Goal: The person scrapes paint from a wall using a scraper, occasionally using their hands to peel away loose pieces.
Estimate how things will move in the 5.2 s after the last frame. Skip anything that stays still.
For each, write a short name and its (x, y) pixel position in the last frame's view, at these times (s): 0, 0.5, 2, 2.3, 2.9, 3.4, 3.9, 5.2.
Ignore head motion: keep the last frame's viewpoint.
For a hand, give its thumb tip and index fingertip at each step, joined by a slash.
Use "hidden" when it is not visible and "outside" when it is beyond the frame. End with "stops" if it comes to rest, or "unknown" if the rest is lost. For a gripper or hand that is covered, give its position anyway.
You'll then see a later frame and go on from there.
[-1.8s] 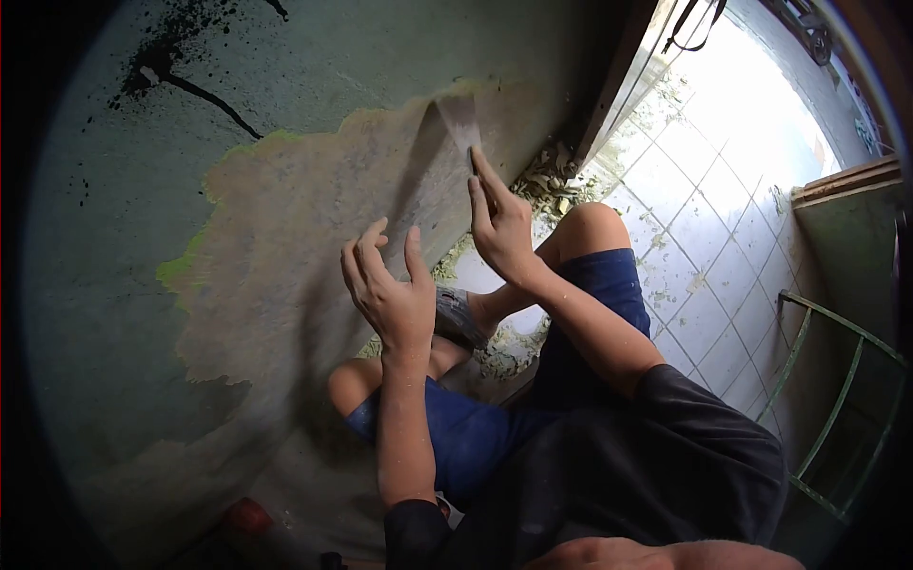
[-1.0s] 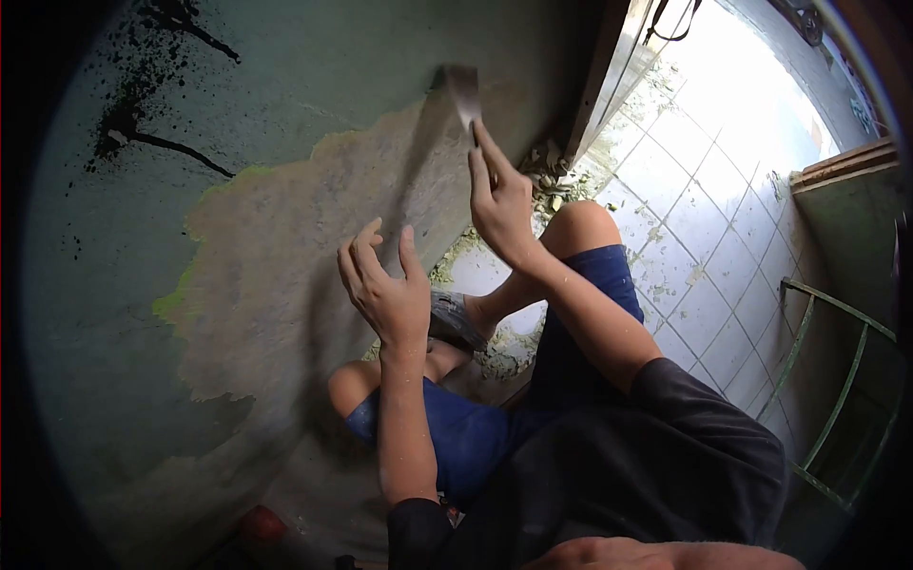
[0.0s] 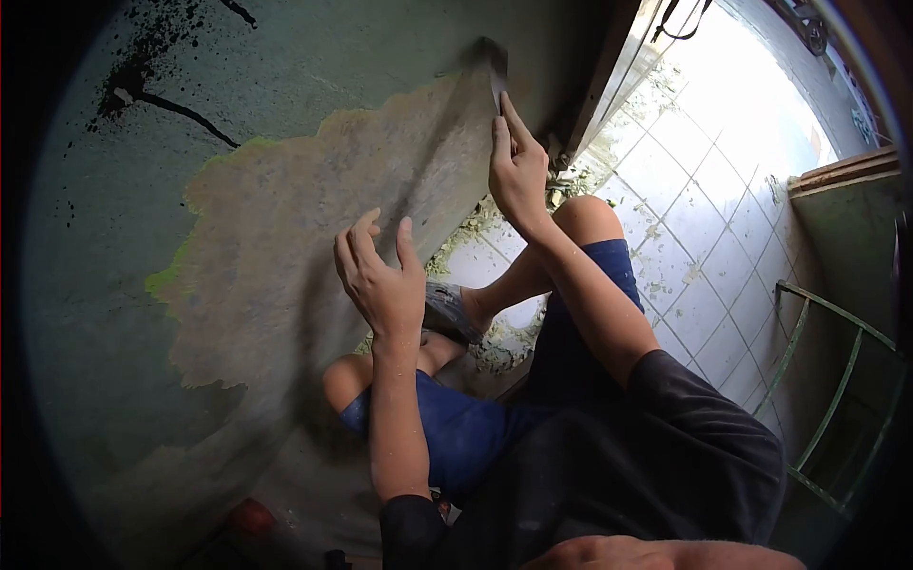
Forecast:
metal paint scraper: (499, 91) (461, 118) (432, 143) (417, 156) (425, 55) (398, 187) (360, 190) (339, 97)
left hand: (406, 224)/(376, 213) (419, 221)/(390, 210) (421, 270)/(398, 259) (423, 272)/(391, 250) (397, 258)/(387, 256) (416, 233)/(431, 219) (403, 259)/(403, 238) (365, 199)/(364, 206)
right hand: (490, 141)/(498, 112) (465, 165)/(472, 125) (444, 188)/(441, 151) (426, 190)/(427, 152) (425, 92)/(425, 61) (401, 187)/(406, 202) (350, 180)/(352, 195) (331, 91)/(326, 126)

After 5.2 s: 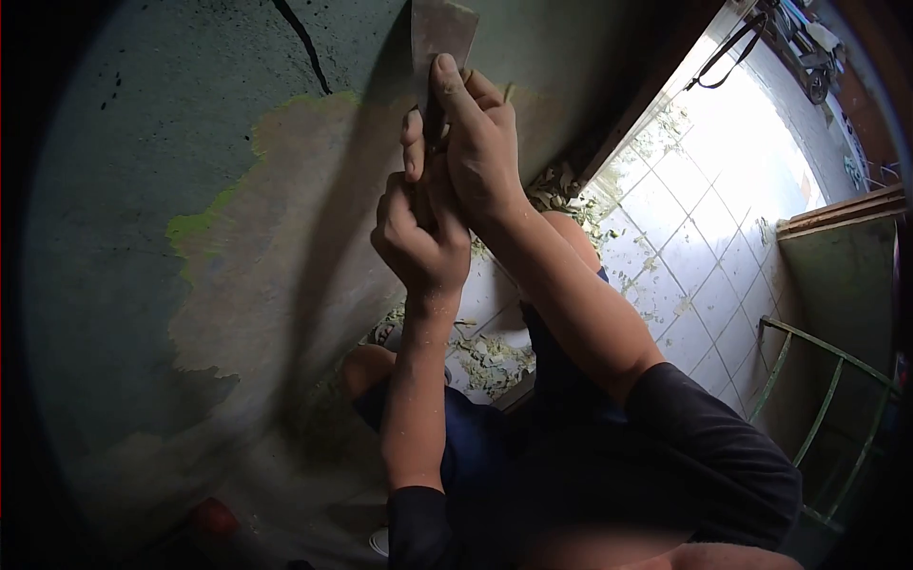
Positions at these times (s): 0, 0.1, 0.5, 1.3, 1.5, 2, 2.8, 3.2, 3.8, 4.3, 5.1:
metal paint scraper: (441, 78) (443, 117) (418, 179) (411, 166) (444, 82) (412, 183) (412, 116) (429, 178) (474, 150) (465, 149) (464, 130)
left hand: (439, 185)/(428, 194) (449, 201)/(439, 199) (446, 264)/(442, 254) (430, 249)/(421, 242) (433, 186)/(427, 198) (432, 263)/(423, 243) (412, 214)/(404, 225) (436, 258)/(431, 247) (467, 157)/(462, 171) (456, 149)/(466, 172) (464, 126)/(459, 153)
right hand: (448, 68)/(426, 102) (448, 98)/(432, 127) (420, 159)/(408, 189) (412, 142)/(402, 179) (452, 64)/(426, 105) (417, 160)/(400, 191) (418, 94)/(394, 137) (439, 166)/(423, 194) (484, 148)/(478, 185) (477, 150)/(472, 188) (474, 137)/(454, 166)

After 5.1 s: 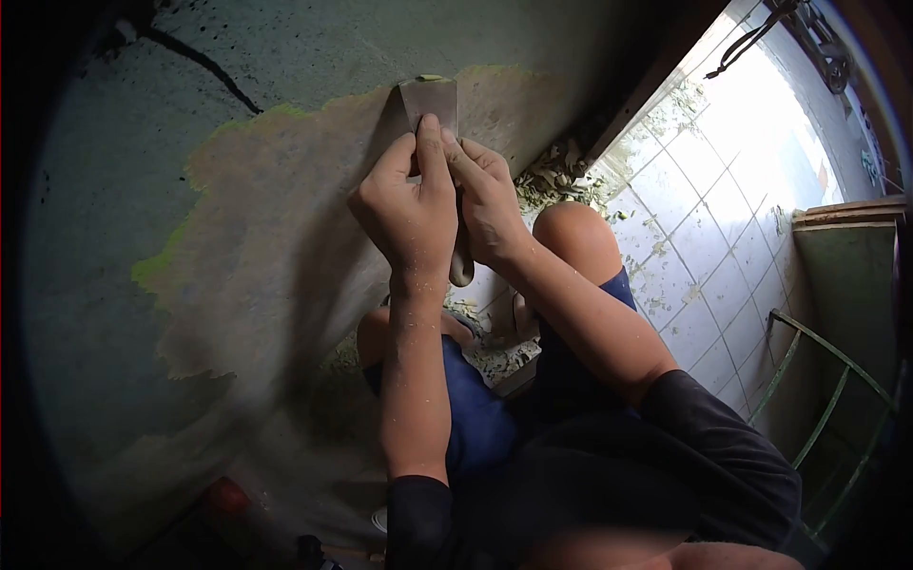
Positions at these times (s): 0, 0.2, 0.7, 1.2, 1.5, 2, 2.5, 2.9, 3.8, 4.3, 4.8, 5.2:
metal paint scraper: (437, 123) (427, 131) (421, 145) (425, 130) (430, 109) (469, 150) (468, 145) (476, 128) (446, 147) (459, 123) (439, 152) (443, 139)
left hand: (432, 121)/(432, 149) (426, 137)/(427, 156) (415, 156)/(417, 158) (419, 137)/(422, 141) (430, 118)/(427, 113) (483, 217)/(454, 218) (501, 206)/(483, 215) (504, 189)/(489, 193) (472, 214)/(460, 221) (489, 191)/(470, 198) (470, 217)/(460, 227) (479, 205)/(465, 211)
right hand: (448, 130)/(428, 164) (443, 139)/(424, 174) (435, 144)/(422, 183) (433, 135)/(423, 174) (457, 102)/(425, 135) (483, 124)/(467, 144) (478, 124)/(464, 149) (484, 107)/(468, 134) (454, 123)/(441, 155) (469, 103)/(449, 135) (450, 123)/(434, 159) (452, 116)/(438, 150)

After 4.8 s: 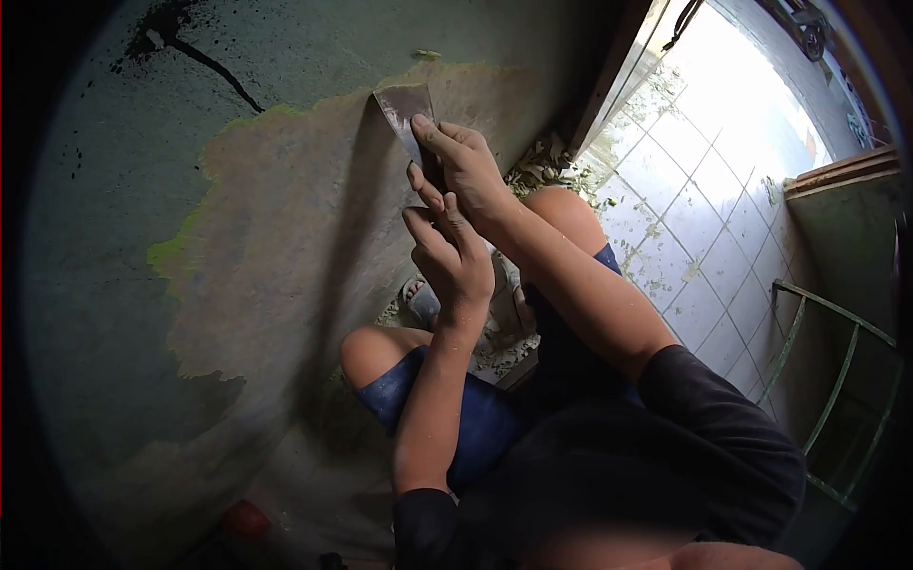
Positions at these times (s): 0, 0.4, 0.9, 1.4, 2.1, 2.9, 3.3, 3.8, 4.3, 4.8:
metal paint scraper: (417, 140) (418, 128) (471, 96) (453, 111) (454, 143) (395, 266) (448, 271) (433, 276) (439, 259) (442, 256)
left hand: (449, 195)/(443, 208) (455, 182)/(446, 192) (495, 150)/(474, 167) (482, 161)/(466, 181) (479, 189)/(470, 205) (362, 244)/(373, 259) (370, 230)/(375, 253) (351, 218)/(335, 231) (390, 184)/(314, 160) (383, 187)/(315, 153)
right hand: (422, 113)/(413, 146) (424, 107)/(415, 138) (479, 78)/(465, 110) (459, 91)/(445, 120) (455, 127)/(453, 147) (397, 292)/(404, 262) (447, 278)/(448, 288) (439, 283)/(441, 292) (443, 269)/(443, 277) (445, 263)/(448, 274)

